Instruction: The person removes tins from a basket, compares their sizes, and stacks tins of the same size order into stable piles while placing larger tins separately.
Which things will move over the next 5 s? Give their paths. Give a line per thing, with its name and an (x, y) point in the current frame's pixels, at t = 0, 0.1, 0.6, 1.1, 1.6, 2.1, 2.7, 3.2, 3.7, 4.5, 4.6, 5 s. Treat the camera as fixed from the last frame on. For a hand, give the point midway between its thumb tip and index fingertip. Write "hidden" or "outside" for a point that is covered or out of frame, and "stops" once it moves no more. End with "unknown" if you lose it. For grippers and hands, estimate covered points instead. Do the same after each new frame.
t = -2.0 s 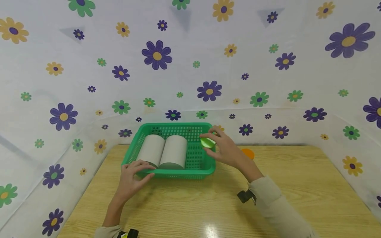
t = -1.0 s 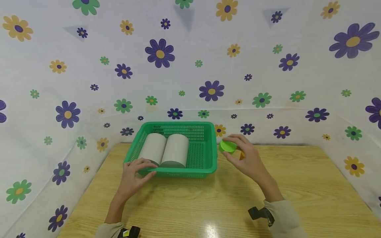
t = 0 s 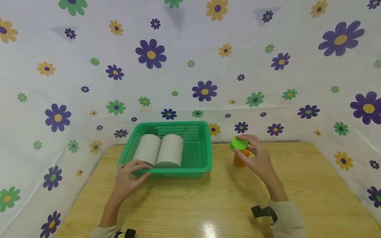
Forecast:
right hand: (236, 144) (238, 144) (242, 143) (244, 143) (244, 145) (242, 146) (242, 145) (242, 146) (245, 141) (225, 146) (222, 147) (211, 148)

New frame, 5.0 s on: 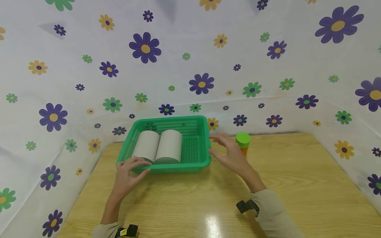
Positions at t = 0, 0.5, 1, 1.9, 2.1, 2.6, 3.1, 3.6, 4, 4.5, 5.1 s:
large white tin can: (169, 147) (169, 147) (169, 147) (169, 147) (168, 146) (167, 146) (168, 146) (169, 143) (173, 138) (178, 136) (182, 136)
right hand: (209, 143) (193, 141) (180, 139) (168, 134) (168, 134) (168, 136) (170, 136) (170, 130) (174, 126) (178, 124) (184, 124)

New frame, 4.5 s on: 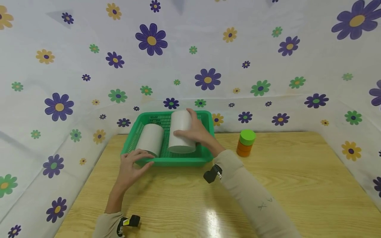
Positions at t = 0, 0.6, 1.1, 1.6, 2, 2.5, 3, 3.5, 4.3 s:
large white tin can: (182, 132) (186, 132) (193, 132) (200, 136) (209, 140) (220, 144) (235, 143) (252, 142) (280, 133)
right hand: (183, 119) (189, 119) (198, 121) (207, 126) (216, 130) (229, 134) (246, 135) (263, 134) (288, 128)

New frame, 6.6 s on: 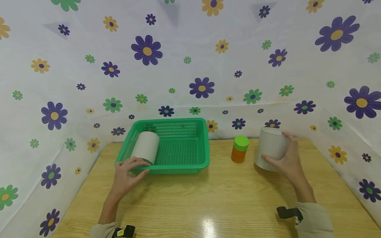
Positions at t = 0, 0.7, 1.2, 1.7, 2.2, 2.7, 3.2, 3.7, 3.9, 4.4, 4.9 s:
right hand: (272, 143) (269, 144) (269, 146) (268, 146) (274, 139) (260, 140) (235, 148) (218, 147) (212, 147) (197, 145) (184, 144)

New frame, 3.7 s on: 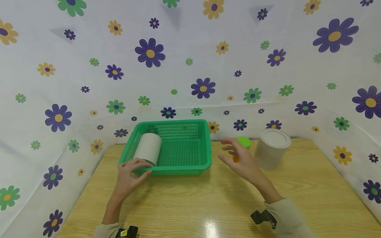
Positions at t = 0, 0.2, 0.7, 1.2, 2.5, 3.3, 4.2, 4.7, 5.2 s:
large white tin can: (148, 149) (148, 149) (148, 149) (148, 149) (148, 149) (148, 149) (147, 150) (150, 147) (160, 143)
right hand: (220, 147) (215, 147) (199, 145) (186, 144) (160, 138) (154, 138) (152, 141) (156, 136) (166, 131)

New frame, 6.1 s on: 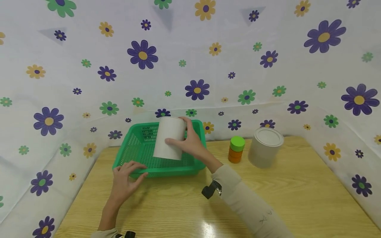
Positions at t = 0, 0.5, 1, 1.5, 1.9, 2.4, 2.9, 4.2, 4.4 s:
large white tin can: (170, 138) (179, 142) (192, 147) (205, 153) (215, 160) (228, 168) (240, 174) (263, 181) (267, 182)
right hand: (175, 127) (186, 132) (199, 136) (210, 145) (220, 154) (233, 163) (244, 169) (266, 177) (268, 178)

